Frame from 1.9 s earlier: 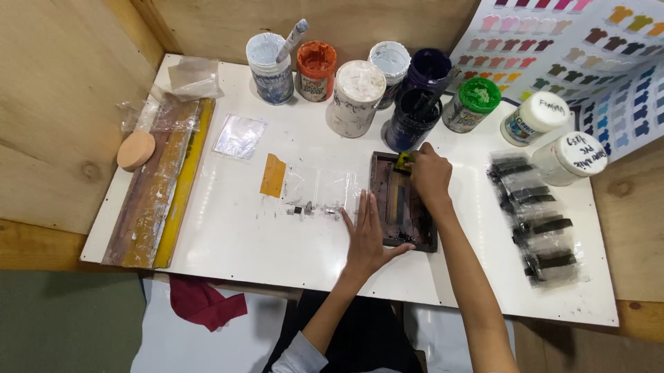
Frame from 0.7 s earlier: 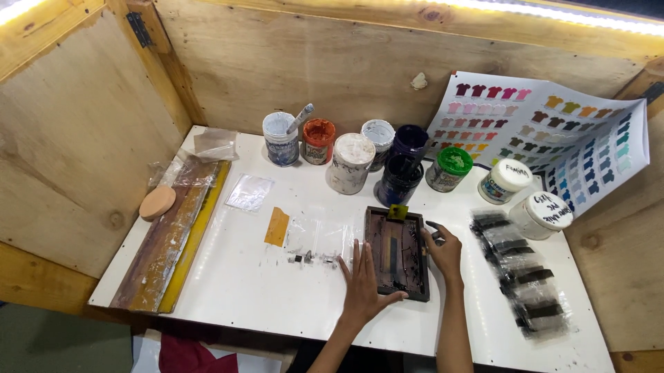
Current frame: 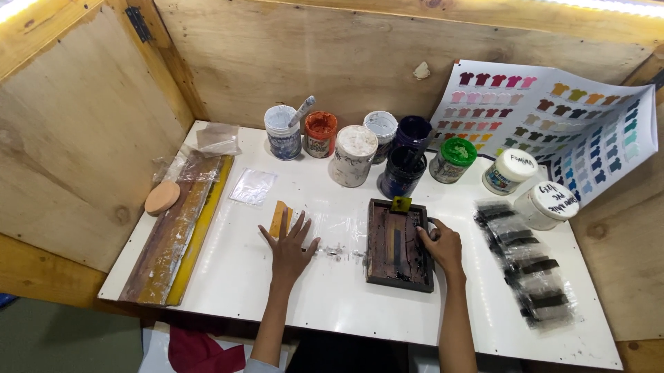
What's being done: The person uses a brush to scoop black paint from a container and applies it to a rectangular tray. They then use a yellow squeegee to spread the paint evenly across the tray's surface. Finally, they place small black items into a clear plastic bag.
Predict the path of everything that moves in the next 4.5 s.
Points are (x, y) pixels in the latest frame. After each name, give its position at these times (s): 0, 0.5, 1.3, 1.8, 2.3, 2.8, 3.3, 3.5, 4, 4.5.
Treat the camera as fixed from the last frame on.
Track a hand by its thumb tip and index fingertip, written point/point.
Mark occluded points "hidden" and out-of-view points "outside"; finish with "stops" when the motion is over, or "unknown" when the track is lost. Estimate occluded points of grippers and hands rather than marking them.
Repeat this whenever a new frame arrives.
dark wooden screen frame tray: (399, 246) (399, 245) (401, 243) (405, 241) (449, 246) (391, 237) (367, 240) stops
small yellow squeegee: (400, 204) (400, 204) (404, 203) (408, 201) (463, 203) (396, 192) (369, 197) stops
right hand: (418, 228)/(427, 222) (420, 228)/(426, 220) (424, 227)/(429, 221) (426, 227)/(432, 220) (477, 234)/(477, 237) (416, 219)/(419, 210) (390, 218)/(396, 212) stops

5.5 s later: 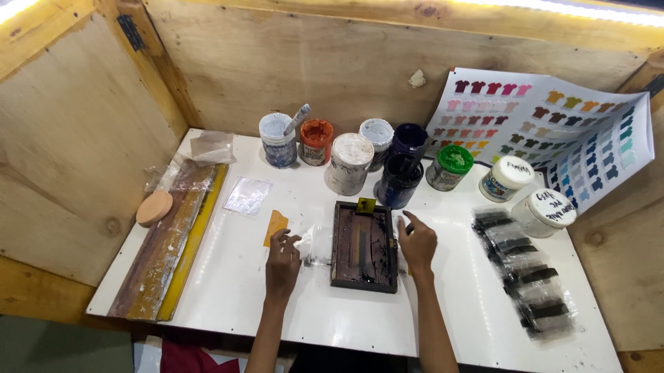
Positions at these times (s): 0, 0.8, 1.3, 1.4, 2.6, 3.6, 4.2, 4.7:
long black paint spatula: (417, 157) (419, 158) (446, 170) (454, 172) (473, 178) (466, 176) stops
right hand: (400, 218)/(404, 213) (416, 158)/(427, 151) (472, 168)/(480, 166) (482, 170)/(488, 167) (510, 180)/(517, 178) (501, 177)/(504, 174) stops

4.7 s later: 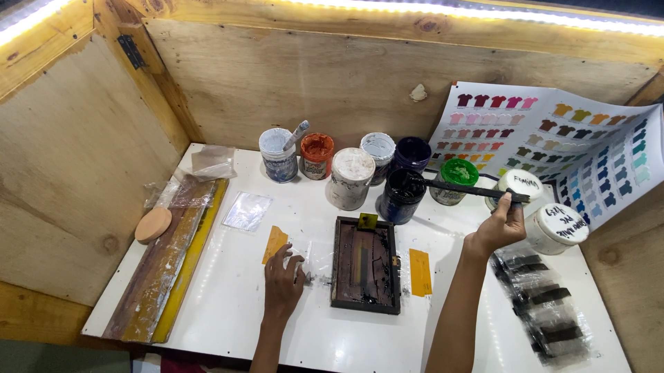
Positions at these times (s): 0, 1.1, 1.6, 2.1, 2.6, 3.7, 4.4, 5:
long black paint spatula: (469, 190) (392, 209) (382, 210) (379, 210) (378, 210) (405, 201) (445, 183) (428, 184)
right hand: (509, 196)/(515, 192) (406, 188)/(411, 188) (391, 191)/(399, 192) (387, 193)/(394, 190) (385, 193)/(392, 194) (428, 185)/(430, 182) (463, 180)/(467, 179) (433, 183)/(439, 180)

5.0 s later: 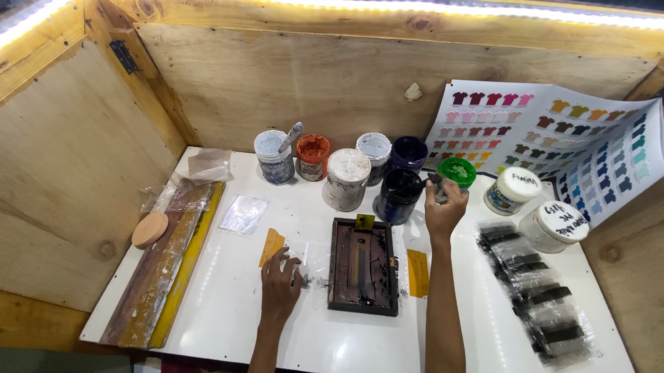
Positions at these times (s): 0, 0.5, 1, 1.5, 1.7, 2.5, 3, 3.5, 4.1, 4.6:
small yellow squeegee: (364, 222) (364, 222) (364, 222) (364, 222) (364, 222) (365, 225) (362, 230) (361, 232) (360, 234) (359, 239)
left hand: (296, 270)/(298, 262) (296, 270)/(298, 262) (296, 270)/(299, 262) (297, 270)/(299, 262) (297, 270)/(299, 262) (298, 271)/(300, 262) (307, 273)/(305, 264) (371, 308)/(331, 257) (394, 320)/(339, 258) (381, 319)/(322, 261)
right hand: (429, 183)/(436, 179) (452, 195)/(468, 174) (386, 204)/(374, 199) (375, 221)/(366, 212) (372, 222)/(365, 213) (367, 232)/(364, 225) (372, 236)/(368, 235) (371, 235)/(367, 233) (367, 239)/(362, 228) (364, 249)/(361, 239)

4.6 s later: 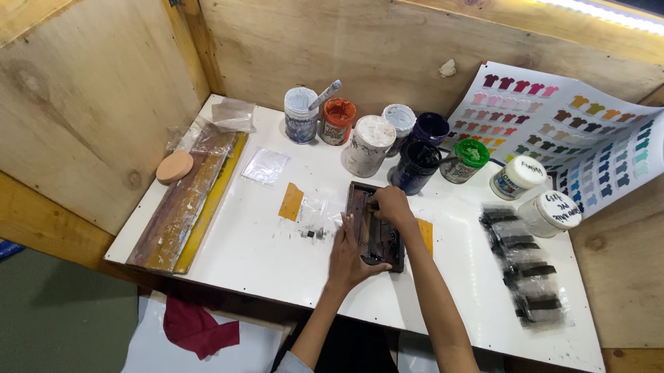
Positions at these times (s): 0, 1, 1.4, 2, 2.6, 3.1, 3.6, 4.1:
small yellow squeegee: (373, 203) (369, 245) (386, 206) (386, 195) (379, 192) (378, 191) (373, 208) (372, 239)
right hand: (377, 213)/(374, 204) (377, 253)/(376, 248) (393, 210)/(391, 206) (392, 199)/(388, 195) (386, 197)/(382, 194) (385, 195)/(379, 194) (383, 211)/(376, 211) (382, 243)/(371, 241)

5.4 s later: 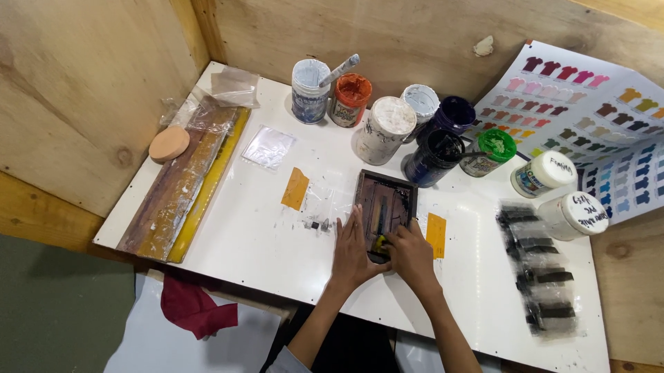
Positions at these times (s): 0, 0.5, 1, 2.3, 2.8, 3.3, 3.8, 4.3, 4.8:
small yellow squeegee: (382, 243) (383, 220) (385, 204) (388, 186) stops
left hand: (391, 264)/(359, 208) (395, 265)/(357, 208) (399, 265)/(358, 207) (400, 265)/(358, 207) (399, 267)/(356, 206) (397, 270)/(361, 212) (386, 266)/(368, 242) (382, 263)/(365, 251) (381, 262)/(365, 252)
right hand: (388, 244)/(385, 235) (388, 221)/(387, 215) (390, 205)/(390, 198) (391, 186)/(394, 181) (387, 186)/(389, 178) (410, 195)/(413, 182) (434, 223)/(437, 221) (422, 226)/(428, 222) (420, 226)/(428, 224)

